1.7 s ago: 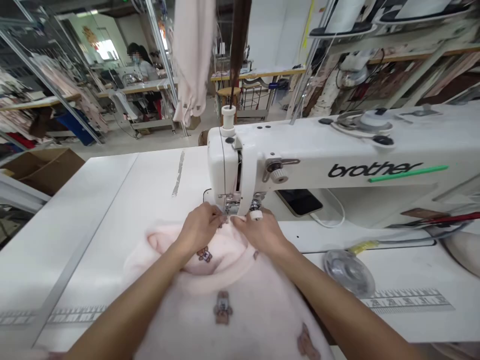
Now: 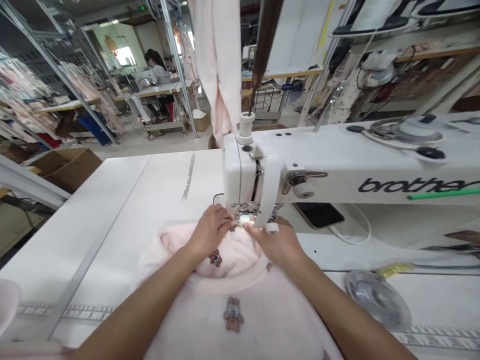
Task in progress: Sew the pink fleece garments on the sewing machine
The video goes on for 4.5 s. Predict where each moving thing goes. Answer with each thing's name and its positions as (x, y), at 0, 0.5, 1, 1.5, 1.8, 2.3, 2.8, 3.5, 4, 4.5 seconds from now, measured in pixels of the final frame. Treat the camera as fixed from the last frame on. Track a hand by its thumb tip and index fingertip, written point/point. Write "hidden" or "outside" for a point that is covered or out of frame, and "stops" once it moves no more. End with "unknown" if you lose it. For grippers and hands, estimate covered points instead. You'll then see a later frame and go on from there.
pink fleece garment with bear print: (235, 294) (234, 294) (233, 294) (233, 293) (232, 295) (232, 294) (229, 289) (247, 236) (223, 253) outside
left hand: (231, 221)/(235, 225) (232, 224)/(233, 222) (226, 220)/(230, 227) (226, 218)/(231, 224) (226, 216)/(231, 221) (226, 212)/(230, 215) (226, 214)/(226, 218) unknown

